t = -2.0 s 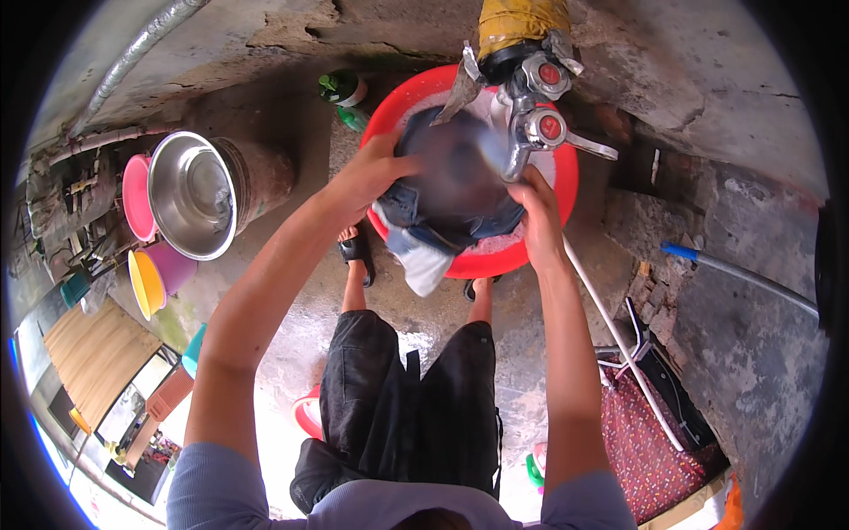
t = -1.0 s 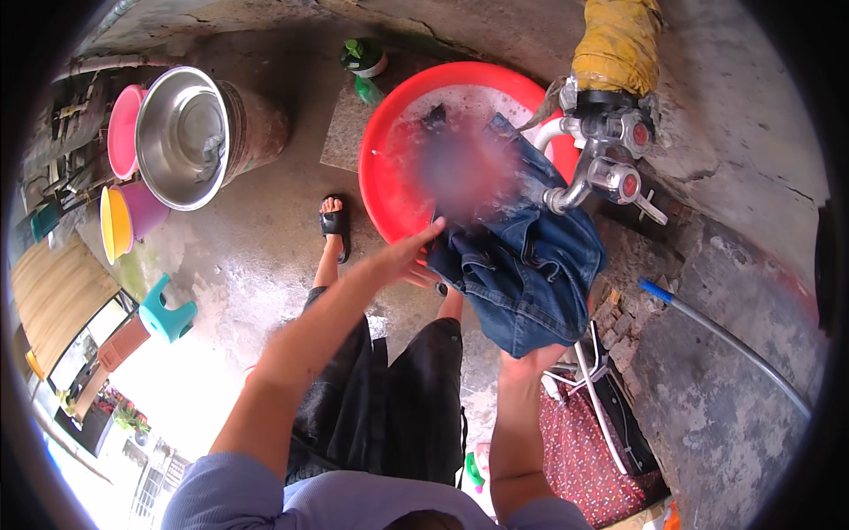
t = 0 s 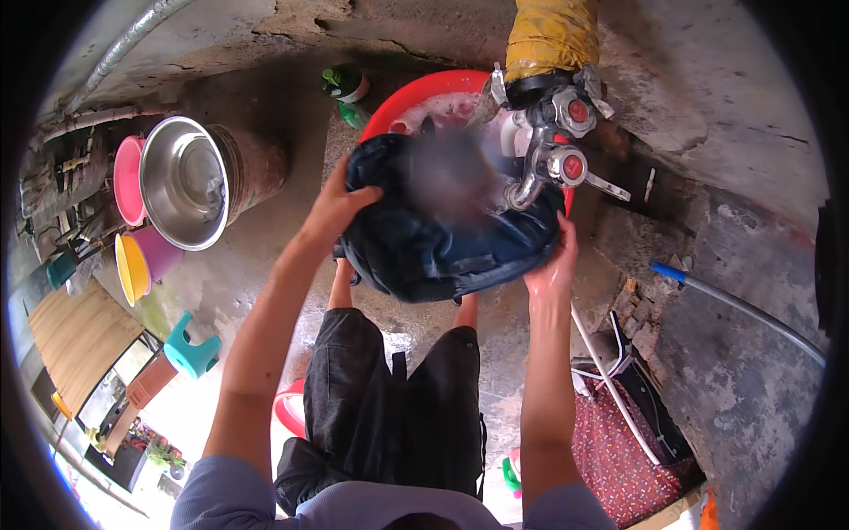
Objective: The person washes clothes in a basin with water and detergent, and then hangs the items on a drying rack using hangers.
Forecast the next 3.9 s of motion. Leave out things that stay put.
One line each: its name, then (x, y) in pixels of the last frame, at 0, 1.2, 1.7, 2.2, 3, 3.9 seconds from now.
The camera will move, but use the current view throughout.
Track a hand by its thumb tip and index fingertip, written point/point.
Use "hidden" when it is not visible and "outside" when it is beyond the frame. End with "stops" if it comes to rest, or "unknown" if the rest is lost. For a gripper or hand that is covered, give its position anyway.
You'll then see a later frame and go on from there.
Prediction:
blue denim shorts: (444, 238) (580, 292) (552, 283) (572, 287) (422, 225) (403, 239)
left hand: (381, 197)/(370, 158) (497, 163)/(477, 170) (449, 174)/(456, 180) (467, 134)/(466, 154) (369, 137)/(399, 148) (356, 216)/(395, 215)
right hand: (557, 207)/(537, 190) (684, 341)/(662, 301) (669, 323)/(641, 284) (628, 348)/(641, 318) (564, 201)/(548, 202) (512, 175)/(508, 175)

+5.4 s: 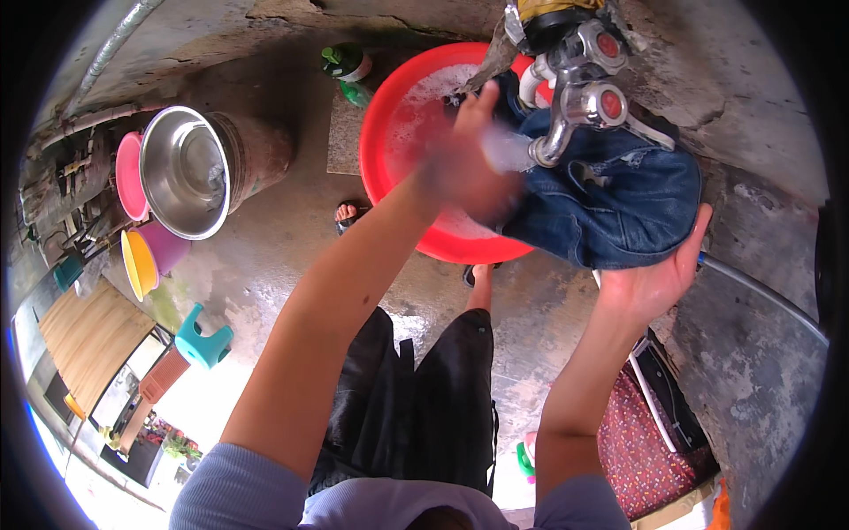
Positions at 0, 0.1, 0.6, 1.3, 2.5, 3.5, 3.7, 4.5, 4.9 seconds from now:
blue denim shorts: (597, 199) (601, 206) (466, 255) (498, 189) (481, 250) (506, 184) (487, 208) (477, 207) (442, 230)
metal faucet lever: (651, 134) (651, 134) (651, 134) (651, 134) (651, 134) (651, 134) (651, 134) (623, 132) (564, 164)
left hand: (498, 109)/(504, 105) (513, 152)/(515, 143) (398, 212)/(446, 222) (395, 123)/(409, 125) (436, 182)/(446, 184) (413, 189)/(430, 192) (424, 159)/(469, 169) (505, 239)/(496, 197) (466, 278)/(467, 290)
right hand: (703, 217)/(680, 165) (709, 226)/(688, 176) (575, 158)/(566, 148) (609, 178)/(583, 148) (562, 212)/(562, 196) (533, 174)/(527, 164) (552, 216)/(527, 200) (602, 142)/(625, 75) (478, 301)/(474, 243)

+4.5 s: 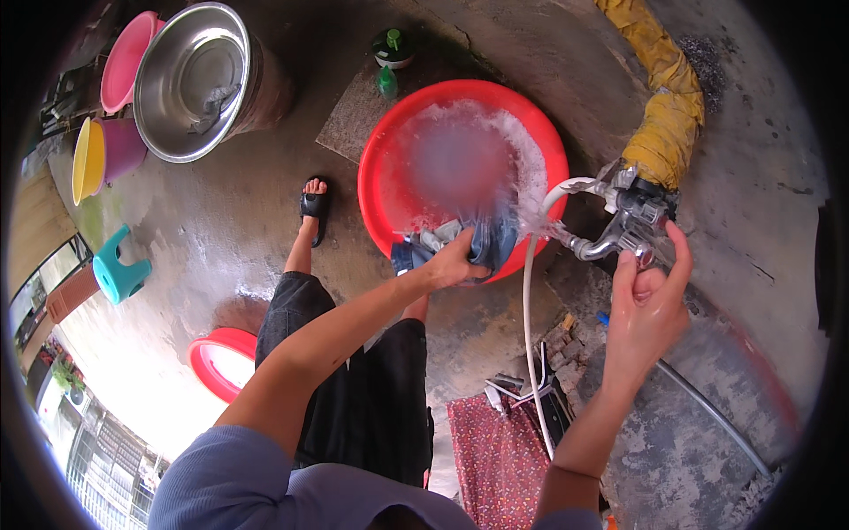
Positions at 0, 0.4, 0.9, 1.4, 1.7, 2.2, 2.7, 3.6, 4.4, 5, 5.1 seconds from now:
blue denim shorts: (471, 238) (452, 255) (417, 263) (451, 314) (487, 353) (447, 302) (338, 271) (278, 350) (336, 341) (328, 333) (327, 340)
black sock: hidden hidden hidden hidden hidden hidden hidden hidden (468, 249) (444, 232) (440, 229)
black sock: hidden hidden hidden hidden hidden hidden hidden hidden (468, 249) (444, 232) (440, 229)
metal faucet lever: (646, 260) (634, 279) stops
left hand: (487, 275)/(489, 236) (473, 308)/(451, 311) (336, 232)/(360, 245) (409, 298)/(453, 248) (462, 450)/(504, 425) (452, 368)/(467, 351) (271, 237)/(303, 216) (232, 334)/(253, 319) (279, 313)/(300, 303) (273, 313)/(293, 304) (270, 317)/(291, 308)
right hand: (630, 259)/(667, 229) (477, 329)/(506, 287) (420, 306)/(448, 265) (522, 329)/(487, 312) (488, 285)/(463, 291) (434, 261)/(441, 271) (417, 249)/(391, 250) (473, 258)/(481, 250) (477, 223)/(472, 226) (435, 199)/(434, 204) (448, 200)/(439, 202)

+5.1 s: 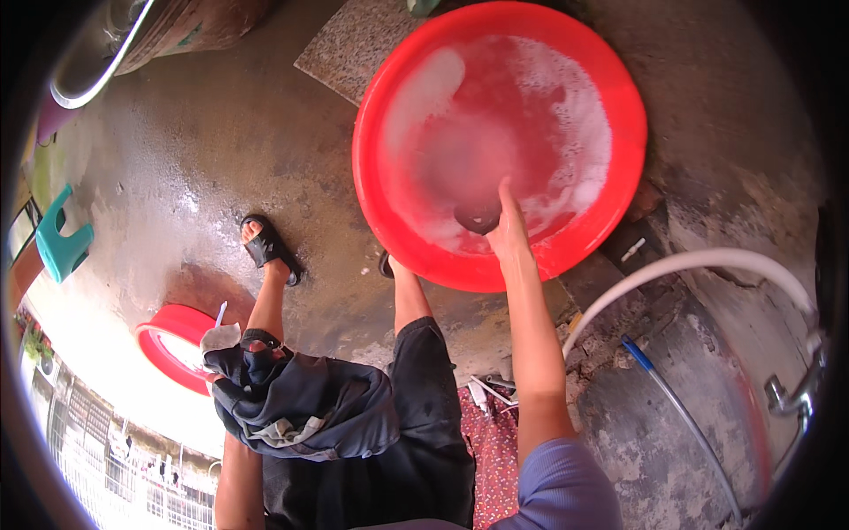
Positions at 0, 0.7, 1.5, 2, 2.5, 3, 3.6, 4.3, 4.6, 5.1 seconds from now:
blue denim shorts: (302, 400) (300, 467) (308, 495) (310, 497) (313, 500) (313, 502) (303, 502) (218, 492) (168, 492) (168, 525)
black sock: (478, 220) (623, 341) (703, 251) hidden hidden hidden (751, 435) (704, 348) (729, 306) (41, 357)
black sock: (478, 220) (609, 339) (703, 251) hidden hidden hidden (751, 435) (704, 348) (729, 306) (41, 357)
left hand: (210, 367)/(241, 348) (177, 440)/(208, 420) (169, 470)/(205, 453) (164, 477)/(205, 464) (168, 477)/(213, 469) (178, 476)/(218, 475) (181, 466)/(195, 469) (162, 484)/(164, 479) (162, 504)/(156, 495) outside
right hand: (499, 180)/(479, 178) (691, 309)/(663, 327) (713, 287)/(717, 239) (649, 228)/(636, 183) (682, 223)/(672, 193) (703, 219)/(691, 225) (766, 426)/(763, 409) (732, 318)/(715, 301) (721, 282)/(716, 289) (38, 362)/(35, 324)

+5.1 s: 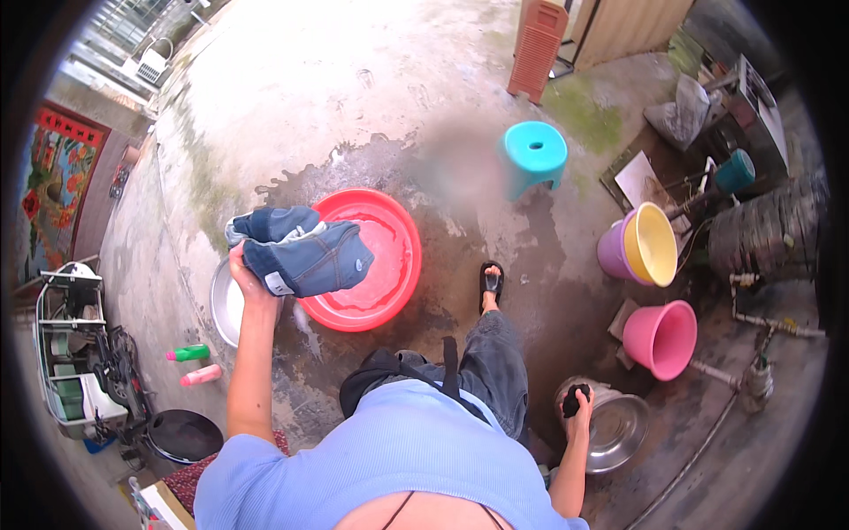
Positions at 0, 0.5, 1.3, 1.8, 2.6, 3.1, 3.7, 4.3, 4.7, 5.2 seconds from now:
blue denim shorts: (302, 254) (241, 231) outside outside outside outside outside outside outside outside
black sock: (576, 399) (422, 32) outside outside outside hidden hidden outside outside outside
black sock: (576, 399) (418, 27) outside outside outside outside outside outside outside outside
left hand: (241, 242)/(258, 230) (194, 248)/(200, 238) outside outside outside outside outside outside outside outside
right hand: (578, 391)/(582, 387) (423, 6)/(406, 17) outside outside outside outside outside outside outside outside

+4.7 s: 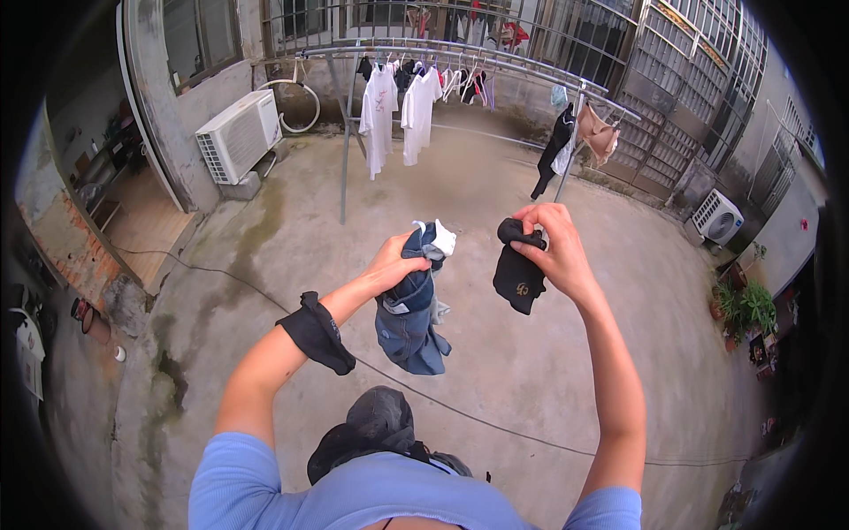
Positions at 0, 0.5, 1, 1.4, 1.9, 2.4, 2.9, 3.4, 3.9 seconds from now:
blue denim shorts: (411, 307) (421, 162) (389, 121) (327, 121) (299, 116) (300, 101) (302, 102) (315, 107) (300, 108)
black sock: (519, 268) (466, 115) (417, 104) (359, 70) (323, 37) (317, 54) stops
black sock: (317, 334) (363, 158) (349, 122) (299, 121) (273, 113) (272, 98) (272, 107) (317, 47) (343, 59)
left hand: (427, 264)/(433, 247) (439, 151)/(453, 128) (380, 103)/(380, 98) (328, 111)/(328, 100) (298, 108)/(297, 103) (303, 93)/(304, 89) (317, 86)/(323, 83) (325, 92)/(333, 91) (310, 98)/(318, 94)
right hand: (522, 237)/(539, 226) (478, 107)/(475, 106) (419, 105)/(418, 114) (361, 60)/(356, 64) (329, 37)/(329, 35) (319, 53)/(322, 55) (311, 64)/(316, 57) (318, 36)/(313, 37) (344, 44)/(347, 39)

